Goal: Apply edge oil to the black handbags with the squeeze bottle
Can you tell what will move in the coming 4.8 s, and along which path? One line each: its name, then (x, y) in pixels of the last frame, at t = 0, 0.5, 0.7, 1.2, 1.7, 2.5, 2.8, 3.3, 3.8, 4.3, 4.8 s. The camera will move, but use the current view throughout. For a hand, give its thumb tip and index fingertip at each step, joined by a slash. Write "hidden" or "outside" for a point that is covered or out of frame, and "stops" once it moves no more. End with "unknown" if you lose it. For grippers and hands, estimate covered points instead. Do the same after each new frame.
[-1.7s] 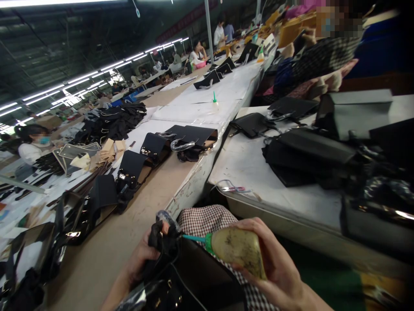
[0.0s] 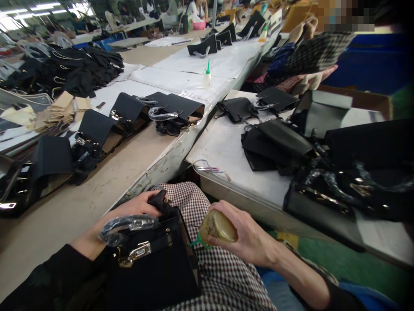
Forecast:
yellowish squeeze bottle with green nozzle: (217, 229) (218, 230) (218, 229) (225, 222) (213, 219) (215, 221) (219, 232) (228, 236) (228, 219) (207, 212) (208, 218)
black handbag with plastic-wrapped handles: (153, 262) (153, 264) (152, 262) (154, 265) (155, 265) (155, 266) (153, 262) (149, 256) (144, 248) (140, 251) (140, 258)
left hand: (163, 217)/(173, 202) (158, 217)/(166, 196) (154, 215)/(160, 193) (160, 217)/(165, 198) (163, 217)/(167, 199) (163, 219)/(168, 200) unknown
right hand: (208, 238)/(211, 219) (209, 239)/(211, 217) (209, 236)/(213, 214) (218, 226)/(222, 207) (208, 227)/(214, 201) (207, 229)/(211, 204) (210, 238)/(213, 219) (223, 241)/(223, 221) (222, 221)/(227, 204) (201, 216)/(204, 203) (202, 222)/(206, 207)

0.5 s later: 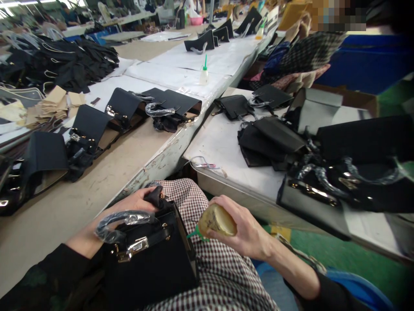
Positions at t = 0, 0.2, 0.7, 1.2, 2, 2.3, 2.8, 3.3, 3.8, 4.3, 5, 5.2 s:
yellowish squeeze bottle with green nozzle: (215, 222) (215, 221) (222, 214) (210, 211) (212, 214) (217, 224) (225, 227) (224, 212) (205, 206) (205, 212) (208, 224) (208, 226)
black handbag with plastic-wrapped handles: (152, 257) (151, 255) (153, 258) (154, 258) (154, 259) (152, 255) (148, 249) (143, 241) (139, 244) (139, 251) (139, 262) (140, 262)
right hand: (207, 231)/(208, 210) (207, 227)/(210, 207) (215, 218)/(219, 200) (205, 219)/(211, 195) (205, 222)/(208, 198) (208, 230)/(211, 212) (220, 232)/(220, 214) (219, 214)/(224, 198) (199, 210)/(202, 197) (200, 215)/(203, 201) (203, 226)/(207, 212) (203, 226)/(207, 214)

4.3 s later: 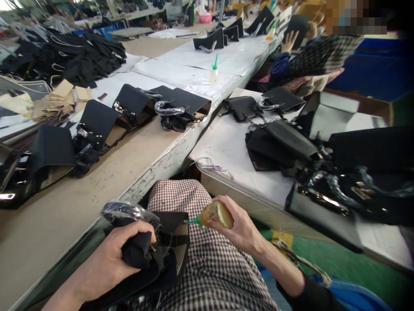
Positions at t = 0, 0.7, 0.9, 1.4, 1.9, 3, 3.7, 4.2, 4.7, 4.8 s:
yellowish squeeze bottle with green nozzle: (215, 216) (218, 229) (218, 231) (222, 242) (230, 277) (237, 274) (228, 245) (262, 235) (290, 254) (285, 255)
black handbag with plastic-wrapped handles: (149, 255) (148, 266) (148, 266) (148, 269) (150, 269) (152, 267) (153, 264) (140, 239) (153, 236) (152, 234)
left hand: (146, 259)/(149, 248) (144, 296)/(151, 287) (142, 295)/(150, 287) (142, 292)/(148, 283) (140, 286)/(148, 273) (146, 284)/(150, 271) (145, 277)/(150, 265) (138, 229)/(146, 221) (136, 215)/(136, 212) (131, 221)/(134, 214)
right hand: (210, 219)/(213, 205) (213, 231)/(216, 216) (214, 231)/(216, 218) (219, 236)/(220, 231) (228, 270)/(222, 262) (235, 271)/(231, 251) (225, 244)/(228, 230) (269, 229)/(259, 230) (302, 248)/(284, 241) (299, 251)/(281, 245)

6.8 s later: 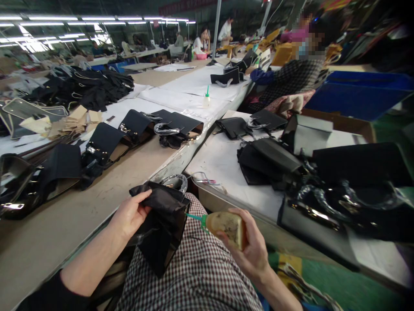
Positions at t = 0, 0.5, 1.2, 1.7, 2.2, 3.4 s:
yellowish squeeze bottle with green nozzle: (224, 229) (224, 223) (213, 243) (206, 251) (208, 259) (200, 266)
black handbag with plastic-wrapped handles: (163, 225) (162, 225) (162, 224) (161, 226) (157, 228) (139, 230)
left hand: (151, 192)/(150, 188) (151, 192)/(151, 188) (151, 193)/(150, 188) (150, 194)/(147, 189) (143, 198)/(140, 193) (116, 217)/(114, 206)
right hand: (221, 230)/(231, 212) (220, 224)/(231, 208) (208, 246)/(215, 228) (203, 253)/(210, 236) (204, 261)/(211, 244) (196, 270)/(200, 249)

